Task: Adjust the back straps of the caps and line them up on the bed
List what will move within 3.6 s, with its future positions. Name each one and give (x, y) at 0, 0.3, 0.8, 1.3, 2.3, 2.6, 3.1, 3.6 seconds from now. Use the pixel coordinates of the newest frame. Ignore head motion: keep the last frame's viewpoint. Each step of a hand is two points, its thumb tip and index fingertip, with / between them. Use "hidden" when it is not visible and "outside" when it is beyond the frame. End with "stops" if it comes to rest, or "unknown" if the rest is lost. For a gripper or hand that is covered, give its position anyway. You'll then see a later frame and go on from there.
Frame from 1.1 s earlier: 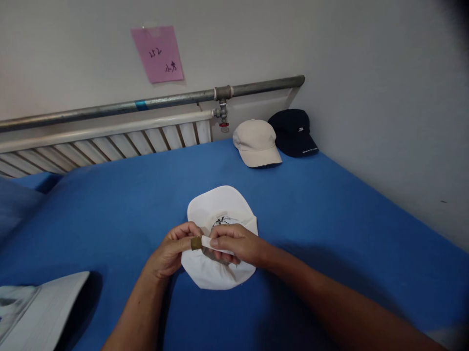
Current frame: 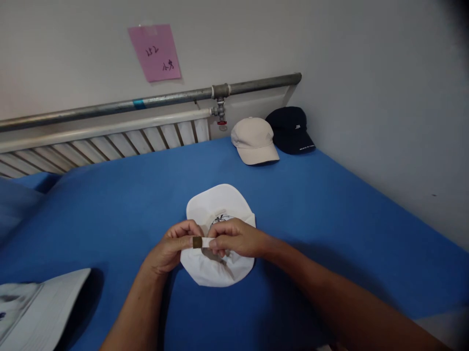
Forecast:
white cap with black CK logo: (220, 235) (220, 235) (220, 236) (220, 236) (220, 239) (220, 239) (212, 244) (201, 257)
left hand: (198, 239)/(197, 239) (198, 239)/(196, 239) (200, 241)/(197, 240) (204, 241)/(200, 239) (202, 244)/(199, 252) (201, 245)/(197, 252) (195, 249)/(190, 254) (160, 262)/(166, 261)
right hand: (210, 246)/(212, 250) (210, 245)/(210, 248) (211, 244)/(211, 247) (209, 244)/(209, 247) (204, 250)/(208, 252) (204, 247)/(211, 251) (213, 255)/(206, 250) (223, 264)/(208, 250)

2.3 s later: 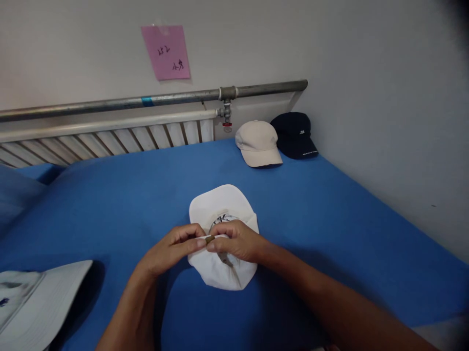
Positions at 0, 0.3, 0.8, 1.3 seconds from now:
white cap with black CK logo: (224, 237) (223, 237) (217, 241) (205, 253)
left hand: (206, 240)/(202, 248) (205, 242)/(200, 248) (199, 245)/(194, 250) (166, 255)/(170, 255)
right hand: (208, 247)/(211, 249) (208, 244)/(214, 249) (217, 251)/(210, 246) (227, 261)/(213, 246)

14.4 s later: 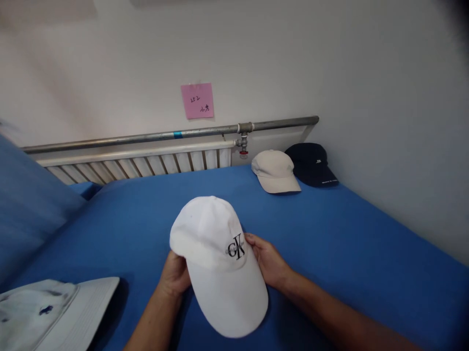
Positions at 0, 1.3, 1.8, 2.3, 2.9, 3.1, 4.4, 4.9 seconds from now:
white cap with black CK logo: (218, 259) (221, 248) (228, 241) (217, 231) (210, 225) stops
right hand: (243, 237)/(243, 242) (246, 234)/(244, 236) (255, 228)/(253, 229) unknown

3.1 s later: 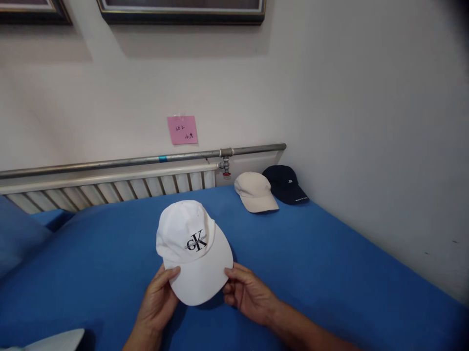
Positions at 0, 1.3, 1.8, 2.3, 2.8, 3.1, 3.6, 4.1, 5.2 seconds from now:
white cap with black CK logo: (193, 251) (193, 250) (193, 250) (194, 249) (218, 203) (220, 194) (221, 193) (222, 196) (224, 196)
left hand: (180, 265)/(175, 244) (180, 265)/(177, 245) (180, 266)/(177, 245) (181, 264)/(181, 248) (189, 262)/(189, 252) (191, 263)/(191, 253) (198, 267)/(196, 258) (201, 269)/(197, 258) (203, 274)/(202, 262)
right hand: (224, 268)/(223, 266) (223, 269)/(222, 266) (223, 269)/(222, 266) (224, 265)/(224, 263) (229, 221)/(231, 220) (227, 208)/(231, 210) (231, 203)/(228, 205) (234, 206)/(231, 208) (235, 215)/(235, 214)

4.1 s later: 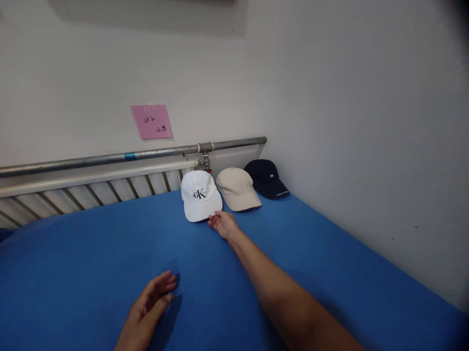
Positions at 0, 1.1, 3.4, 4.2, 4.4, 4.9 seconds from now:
right hand: (215, 206)/(212, 208) (216, 216)/(216, 215) (211, 284)/(203, 288) (212, 290)/(205, 277) (214, 291)/(204, 263) outside

